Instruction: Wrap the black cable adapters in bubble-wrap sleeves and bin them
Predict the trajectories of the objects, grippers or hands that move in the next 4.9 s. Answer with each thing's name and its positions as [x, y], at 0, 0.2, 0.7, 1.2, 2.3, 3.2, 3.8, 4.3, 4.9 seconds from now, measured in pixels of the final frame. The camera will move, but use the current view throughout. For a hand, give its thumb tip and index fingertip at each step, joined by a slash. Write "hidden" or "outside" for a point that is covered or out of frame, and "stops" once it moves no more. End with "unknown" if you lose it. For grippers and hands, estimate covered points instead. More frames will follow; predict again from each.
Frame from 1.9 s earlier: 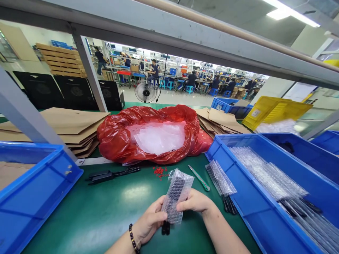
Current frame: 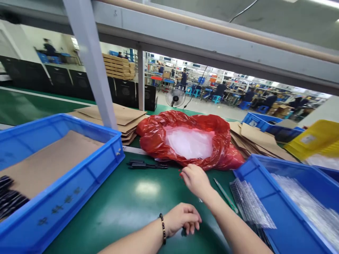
black cable adapter: [143, 164] [142, 163] [155, 171] [188, 191] [187, 200] [190, 203] [191, 203] [187, 196] [187, 192]
green utility knife: [227, 197] [227, 197] [227, 197] [227, 197] [222, 192] [207, 199] [207, 200] [216, 197] [220, 195]
left hand: [199, 218]/[200, 221] [201, 224]/[200, 229] [200, 219]/[198, 222] [189, 191]/[187, 195] [183, 188]/[192, 197] [188, 192]/[191, 200] [190, 192]/[192, 201] [192, 211]/[191, 197] [192, 198]/[190, 195]
right hand: [184, 172]/[184, 174] [157, 168]/[157, 169] [165, 173]/[164, 175] [192, 205]/[195, 214] [216, 185]/[214, 181] [199, 192]/[197, 201] [196, 192]/[201, 206] [203, 184]/[207, 186] [198, 155]/[195, 155]

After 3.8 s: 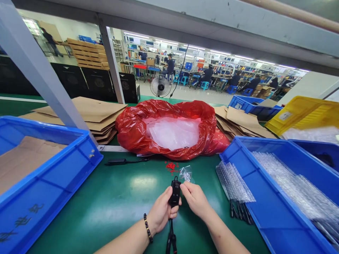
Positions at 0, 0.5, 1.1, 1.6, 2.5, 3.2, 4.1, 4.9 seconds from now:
black cable adapter: [175, 197] [170, 191] [170, 186] [169, 187] [184, 203] [176, 198] [177, 201] [189, 195]
bubble-wrap sleeve: hidden hidden hidden [190, 136] [199, 170] [185, 182] [182, 199] [187, 187]
green utility knife: [190, 192] [201, 185] [204, 184] stops
left hand: [173, 186]/[177, 193] [176, 204]/[176, 190] [176, 192]/[175, 188] [175, 194]/[176, 188] [184, 211]/[184, 209] [180, 194]/[179, 194] [184, 205]/[186, 199] [181, 196]/[180, 194]
right hand: [181, 184]/[186, 197] [190, 174]/[195, 174] [182, 146]/[180, 146] [194, 136]/[191, 139] [201, 169]/[199, 169] [185, 189]/[188, 200] [187, 188]/[184, 194] [193, 183]/[193, 191]

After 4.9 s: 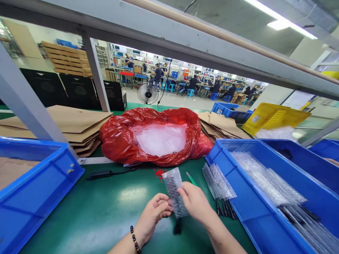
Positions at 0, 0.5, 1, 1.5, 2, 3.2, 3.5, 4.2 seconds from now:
black cable adapter: [176, 199] [215, 188] hidden hidden hidden hidden hidden hidden
bubble-wrap sleeve: [176, 192] [212, 178] hidden hidden hidden hidden hidden hidden
black cable adapter: [107, 175] [107, 175] [107, 175] [111, 177] [153, 191] [158, 199] stops
green utility knife: [193, 181] [193, 181] [193, 181] [193, 181] [193, 181] [195, 183] [190, 185] [175, 191]
left hand: [170, 202]/[170, 200] [170, 202]/[170, 203] [170, 204]/[170, 206] [171, 209]/[172, 209] [149, 189]/[156, 189] [152, 186]/[165, 192] [155, 188]/[167, 195] [155, 189]/[166, 195]
right hand: [181, 187]/[182, 196] [210, 175]/[213, 177] [187, 166]/[191, 168] [122, 178]/[120, 180] [162, 196]/[164, 200] [195, 182]/[194, 179] [189, 181]/[185, 175] [169, 187]/[170, 193]

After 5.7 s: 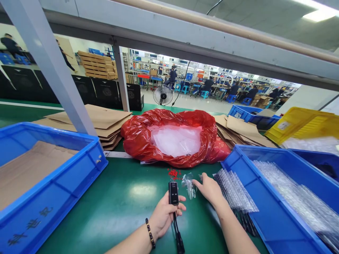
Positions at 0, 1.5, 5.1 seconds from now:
left hand: [180, 210]/[178, 193] [178, 198]/[180, 195] unknown
right hand: [195, 180]/[200, 180] [173, 146]/[174, 143] [203, 178]/[200, 185]

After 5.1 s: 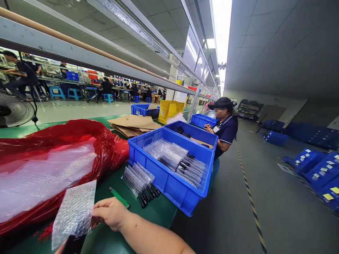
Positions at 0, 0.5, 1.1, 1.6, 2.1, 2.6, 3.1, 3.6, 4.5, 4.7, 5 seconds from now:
black cable adapter: hidden hidden outside outside outside outside outside outside [136, 195] [136, 197] hidden
bubble-wrap sleeve: [74, 213] [78, 212] [67, 221] [64, 238] [68, 229] outside outside outside [129, 186] [128, 187] hidden
right hand: [88, 205]/[90, 214] [85, 213]/[93, 218] [80, 233]/[87, 240] outside [58, 253]/[78, 252] outside [54, 247]/[65, 253] outside [127, 184]/[128, 183] [126, 184]/[128, 181] [124, 186]/[131, 170]

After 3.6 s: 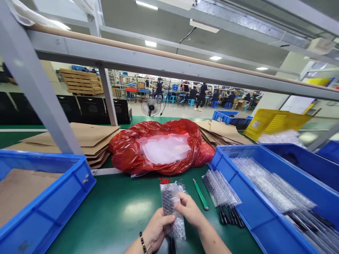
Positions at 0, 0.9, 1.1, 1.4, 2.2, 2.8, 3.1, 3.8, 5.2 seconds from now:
black cable adapter: [170, 214] [217, 200] [217, 201] hidden hidden hidden hidden hidden hidden
bubble-wrap sleeve: [173, 210] [211, 185] [211, 186] hidden hidden hidden hidden hidden hidden
bunch of bubble-wrapped adapters: [222, 193] [222, 193] [222, 193] [221, 192] [215, 193] [220, 217] [198, 231] [195, 234] [189, 227]
left hand: [177, 217]/[178, 211] [178, 215]/[177, 214] [178, 214]/[177, 214] [177, 213]/[177, 214] [178, 212]/[177, 215] [177, 212]/[180, 213] [171, 214]/[181, 205] [174, 219]/[178, 206] [168, 213]/[171, 200]
right hand: [173, 204]/[173, 205] [211, 183]/[210, 183] [210, 183]/[211, 181] [207, 183]/[216, 173] [206, 185]/[220, 170] [224, 227]/[226, 196] [206, 234]/[198, 210] [193, 231]/[182, 213] [184, 238]/[172, 204]

